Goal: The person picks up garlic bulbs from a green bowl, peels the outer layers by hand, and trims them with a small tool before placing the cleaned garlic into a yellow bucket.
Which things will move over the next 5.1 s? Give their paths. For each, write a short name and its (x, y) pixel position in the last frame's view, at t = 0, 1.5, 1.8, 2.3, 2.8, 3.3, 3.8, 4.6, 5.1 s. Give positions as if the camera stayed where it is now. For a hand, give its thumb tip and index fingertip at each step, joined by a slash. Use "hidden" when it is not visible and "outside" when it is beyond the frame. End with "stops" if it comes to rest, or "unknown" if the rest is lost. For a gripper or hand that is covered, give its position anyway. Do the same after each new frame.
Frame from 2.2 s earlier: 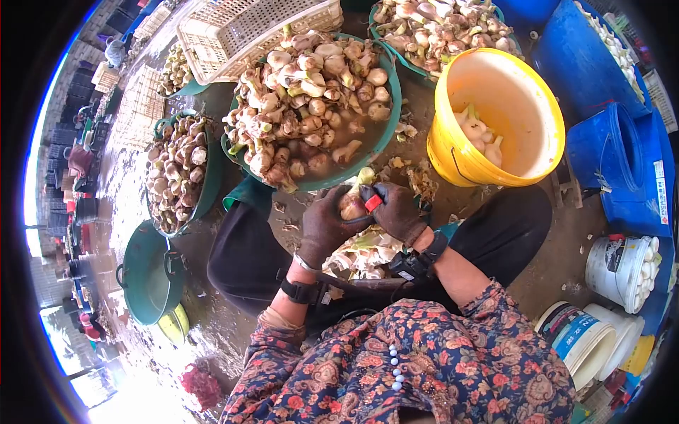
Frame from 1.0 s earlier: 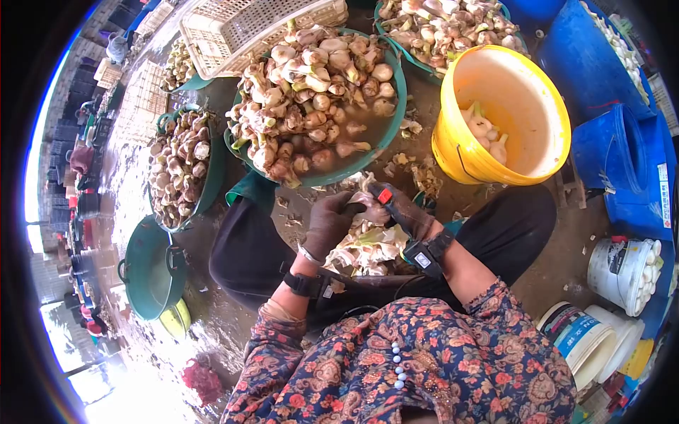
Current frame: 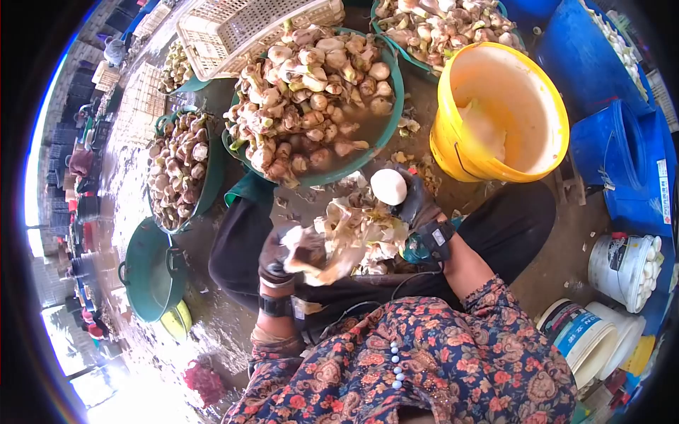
garlic bulb: hidden (360, 192) (361, 193) (373, 191) (374, 196) (374, 201) (368, 210) stops
left hand: (291, 242)/(302, 226) (357, 173)/(358, 176) (371, 192)/(360, 180) (370, 198)/(361, 174) (365, 203)/(364, 194) (360, 195)/(361, 198) (360, 201)/(360, 201) (363, 225)/(357, 196) (373, 238)/(353, 201)
right hand: (399, 171)/(388, 170) (376, 181)/(368, 192) (378, 180)/(377, 186) (385, 172)/(370, 187) (368, 195)/(367, 193) (368, 196)/(365, 195) (365, 191)/(358, 198) (366, 194)/(356, 209) (381, 196)/(362, 199)

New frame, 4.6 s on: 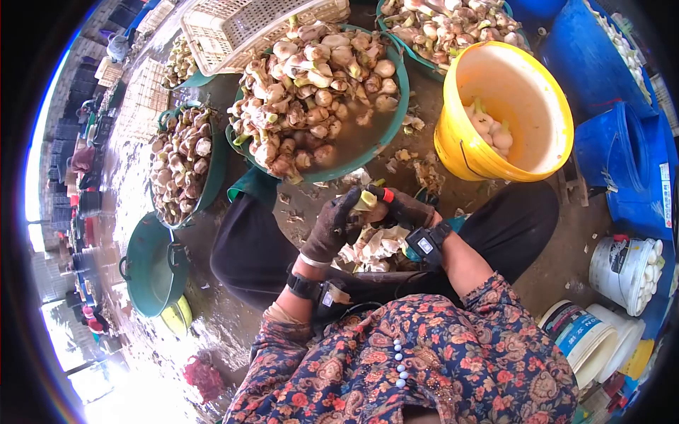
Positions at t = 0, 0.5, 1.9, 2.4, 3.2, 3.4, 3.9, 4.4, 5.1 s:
garlic bulb: (371, 208) (377, 208) (378, 195) (372, 196) (371, 191) (370, 198) (356, 194) stops
small red trimming tool: (388, 196) (401, 191) (408, 188) (394, 190) (398, 183) (394, 187) (375, 207) (373, 215) (382, 215)
left hand: (368, 222)/(362, 192) (377, 235)/(357, 197) (333, 183)/(338, 178) (359, 192)/(358, 184) (328, 183)/(333, 175) (358, 194)/(356, 185) (334, 187)/(338, 189) (347, 176)/(338, 187) (348, 188)/(352, 178)
right hand: (371, 190)/(361, 205) (385, 192)/(367, 195) (391, 179)/(362, 187) (382, 181)/(360, 189) (384, 172)/(357, 180) (385, 175)/(360, 187) (372, 198)/(371, 192) (369, 206)/(369, 189) (378, 205)/(374, 187)

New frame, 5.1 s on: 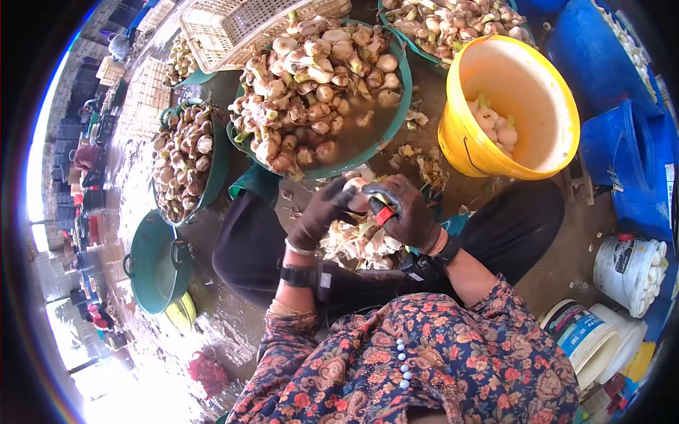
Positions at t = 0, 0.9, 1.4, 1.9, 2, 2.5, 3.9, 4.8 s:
garlic bulb: (359, 195) (365, 202) (367, 192) (524, 68) (495, 97) (495, 97) hidden hidden
garlic bulb: hidden hidden hidden hidden hidden hidden (365, 196) (379, 190)
small red trimming tool: (383, 214) (394, 204) (407, 195) (428, 158) (415, 163) (407, 166) (385, 189) (393, 179)
left hand: (348, 186)/(353, 176) (355, 203)/(353, 195) (350, 210)/(345, 213) (343, 144)/(325, 147) (342, 142)/(329, 147) (285, 137)/(265, 136) (371, 211)/(354, 175) (373, 209)/(349, 164)
right hand: (379, 204)/(375, 186) (375, 204)/(369, 190) (390, 196)/(371, 179) (424, 139)/(387, 149) (407, 148)/(381, 160) (398, 153)/(382, 167) (376, 178)/(378, 195) (385, 172)/(371, 181)

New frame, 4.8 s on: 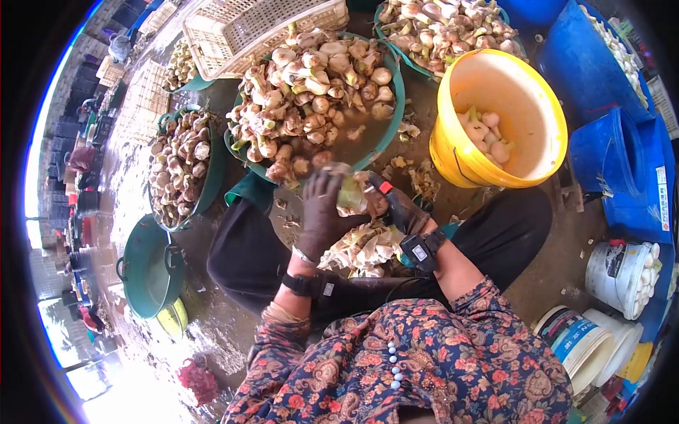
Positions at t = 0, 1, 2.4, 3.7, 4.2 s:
garlic bulb: (371, 198) (349, 204) (374, 185) hidden hidden
garlic bulb: hidden hidden hidden (351, 199) (369, 190)
small red trimming tool: (385, 188) (360, 223) (398, 190) (376, 198) (396, 183)
left hand: (365, 217)/(343, 173) (333, 198)/(334, 194) (366, 201)/(358, 194) (365, 215)/(349, 184) (361, 205)/(351, 185)
right hand: (377, 181)/(364, 189) (359, 217)/(348, 198) (386, 181)/(367, 185) (367, 189)/(372, 197) (386, 172)/(359, 180)

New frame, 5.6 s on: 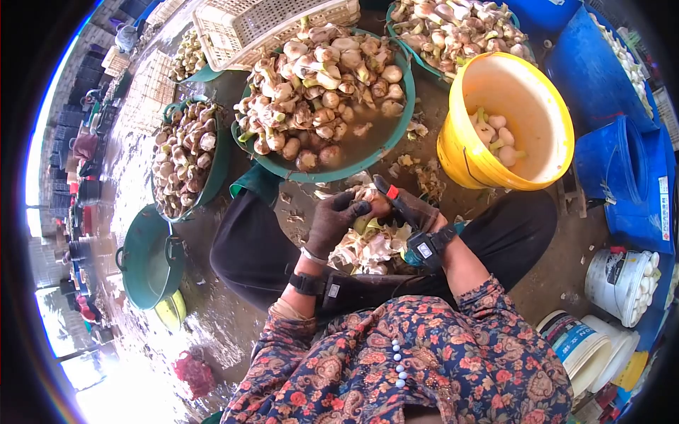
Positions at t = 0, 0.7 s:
small red trimming tool: (392, 192) (398, 212)
left hand: (362, 201)/(361, 192) (340, 183)/(340, 179)
right hand: (370, 203)/(366, 204) (371, 221)/(358, 191)

